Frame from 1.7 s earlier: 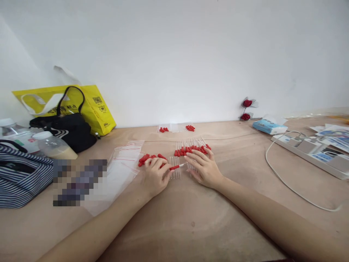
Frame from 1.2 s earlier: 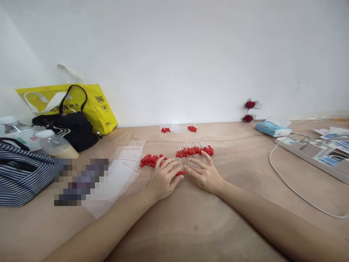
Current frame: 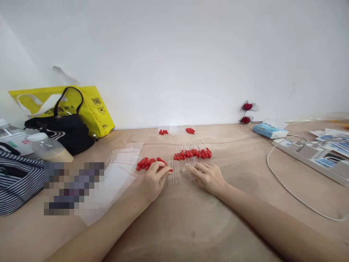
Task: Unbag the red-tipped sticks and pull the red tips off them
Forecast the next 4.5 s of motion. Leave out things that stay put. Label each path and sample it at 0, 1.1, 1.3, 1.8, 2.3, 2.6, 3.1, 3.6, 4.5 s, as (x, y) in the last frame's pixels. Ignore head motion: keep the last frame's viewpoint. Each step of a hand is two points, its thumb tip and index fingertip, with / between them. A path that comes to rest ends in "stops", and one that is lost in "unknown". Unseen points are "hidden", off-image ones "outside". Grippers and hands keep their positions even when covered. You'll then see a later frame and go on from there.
red rubber tip: (176, 156) (176, 156) (176, 156) (177, 154) (174, 152) (178, 177) (180, 178) (180, 182) (153, 159)
clear glass stick: hidden hidden hidden hidden hidden (189, 174) (189, 177) (188, 181) (195, 162)
left hand: (169, 172)/(172, 170) (137, 155)/(137, 158) (138, 153)/(137, 155) (184, 156)/(179, 155) (177, 154)/(175, 155) (173, 178)/(174, 178) (181, 183)/(183, 176) (180, 182)/(180, 183) (152, 163)/(157, 155)
right hand: (196, 171)/(187, 166) (180, 177)/(180, 177) (178, 179)/(179, 178) (202, 172)/(201, 174) (203, 170)/(201, 171) (194, 175)/(189, 165) (189, 179)/(184, 176) (189, 181)/(186, 181) (201, 169)/(193, 159)

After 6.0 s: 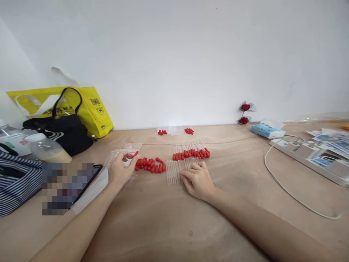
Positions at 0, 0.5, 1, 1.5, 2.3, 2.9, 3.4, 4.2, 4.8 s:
red rubber tip: (135, 154) (132, 161) (129, 169) stops
red rubber tip: (174, 157) (174, 157) (174, 157) (167, 152) (178, 180) (178, 182) (158, 166) (135, 159) hidden
clear glass stick: hidden hidden hidden (171, 144) (186, 179) (185, 181) (191, 164) (182, 170) hidden
left hand: (137, 157)/(132, 157) (135, 156)/(133, 159) (173, 154)/(168, 158) (169, 152)/(166, 157) (179, 181)/(181, 175) (175, 181)/(178, 183) (155, 169)/(161, 162) (141, 157)/(139, 157) (126, 165)/(127, 163)
right hand: (183, 176)/(180, 177) (185, 178)/(182, 177) (199, 173)/(196, 174) (198, 171)/(195, 170) (190, 178)/(181, 177) (187, 181)/(184, 181) (196, 171)/(189, 162) (184, 167)/(185, 171) (177, 175)/(182, 175)

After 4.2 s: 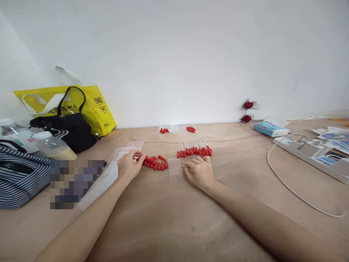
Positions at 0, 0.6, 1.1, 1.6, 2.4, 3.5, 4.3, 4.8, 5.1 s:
red rubber tip: (132, 166) (132, 166) (132, 153) hidden hidden hidden hidden hidden hidden
red rubber tip: (178, 154) (178, 154) (178, 154) (178, 154) (173, 158) (179, 178) (153, 155) (143, 156) hidden
clear glass stick: hidden (179, 147) (179, 147) (179, 147) (180, 147) (185, 178) (188, 161) (183, 167) hidden
left hand: (144, 155)/(141, 154) (129, 163)/(130, 161) (136, 156)/(135, 155) (170, 156)/(167, 156) (173, 160)/(170, 163) (174, 177)/(181, 179) (150, 158)/(154, 152) (149, 156)/(146, 157) (143, 152)/(142, 153)
right hand: (186, 165)/(187, 169) (180, 172)/(184, 172) (191, 166)/(191, 167) (199, 166)/(201, 170) (200, 166)/(198, 160) (187, 177)/(183, 177) (193, 166)/(186, 160) (187, 167)/(185, 167) (187, 165)/(186, 167)

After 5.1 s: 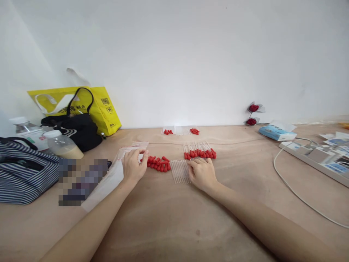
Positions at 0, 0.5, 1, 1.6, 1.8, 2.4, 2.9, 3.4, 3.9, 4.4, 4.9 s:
red rubber tip: (185, 156) (187, 154) (183, 153) (183, 175) (182, 174) (184, 178) (184, 180) (176, 174) (147, 152) (139, 154) hidden
left hand: (148, 153)/(147, 153) (195, 158)/(190, 154) (185, 154)/(186, 153) (177, 176)/(180, 175) (180, 179)/(183, 173) (181, 177)/(186, 178) (178, 179)/(186, 179) (174, 176)/(178, 175) (146, 154)/(145, 147) (145, 152)/(144, 152) (160, 158)/(159, 157)
right hand: (192, 166)/(190, 169) (210, 168)/(206, 168) (208, 168)/(205, 168) (192, 174)/(188, 170) (193, 174)/(188, 173) (192, 177)/(186, 177) (192, 179)/(188, 178) (198, 174)/(194, 170) (198, 168)/(191, 163) (192, 167)/(186, 168) (196, 168)/(196, 171)

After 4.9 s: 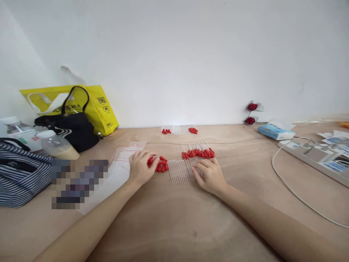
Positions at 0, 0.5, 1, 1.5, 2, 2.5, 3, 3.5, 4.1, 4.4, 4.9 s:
red rubber tip: (183, 155) (180, 154) (177, 154) (181, 180) (183, 178) (182, 181) (168, 164) (152, 156) hidden hidden hidden
clear glass stick: (182, 148) (183, 147) (181, 145) (188, 179) (190, 178) (189, 181) (192, 169) (194, 167) hidden hidden hidden
left hand: (157, 158)/(156, 157) (187, 153)/(181, 156) (177, 154)/(176, 158) (178, 180)/(182, 180) (182, 180)/(184, 179) (178, 179)/(183, 182) (164, 167)/(170, 161) (154, 157)/(152, 156) (155, 158)/(151, 148) (174, 158)/(171, 159) (188, 150)/(181, 151)
right hand: (194, 168)/(194, 171) (207, 168)/(205, 171) (205, 168)/(203, 168) (190, 183)/(184, 173) (192, 178)/(186, 178) (192, 180)/(187, 180) (196, 175)/(189, 169) (197, 165)/(195, 165) (187, 170)/(189, 170) (192, 169)/(194, 171) (206, 168)/(206, 173)

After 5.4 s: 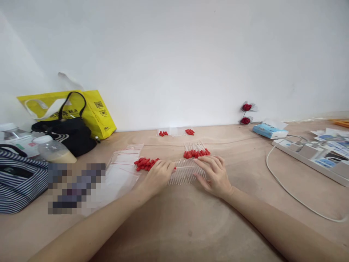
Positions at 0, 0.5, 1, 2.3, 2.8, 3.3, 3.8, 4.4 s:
red rubber tip: (182, 165) (179, 177) (181, 180) (149, 157) hidden hidden hidden hidden
clear glass stick: (183, 167) (187, 178) (188, 182) (203, 166) (204, 169) hidden hidden hidden
red rubber tip: hidden (185, 155) (185, 155) (185, 155) (185, 155) (188, 153) (182, 169) (180, 178)
clear glass stick: hidden hidden hidden hidden hidden hidden (193, 166) (189, 177)
left hand: (174, 168)/(173, 171) (180, 177)/(181, 175) (180, 179)/(181, 181) (151, 159)/(151, 157) (175, 160)/(172, 161) (192, 155)/(186, 159) (179, 170)/(178, 170) (181, 179)/(182, 176)
right hand: (197, 173)/(193, 162) (190, 177)/(185, 176) (188, 180)/(186, 179) (207, 165)/(204, 165) (207, 167)/(203, 167) (205, 164)/(202, 166) (202, 165)/(200, 154) (190, 177)/(187, 176)

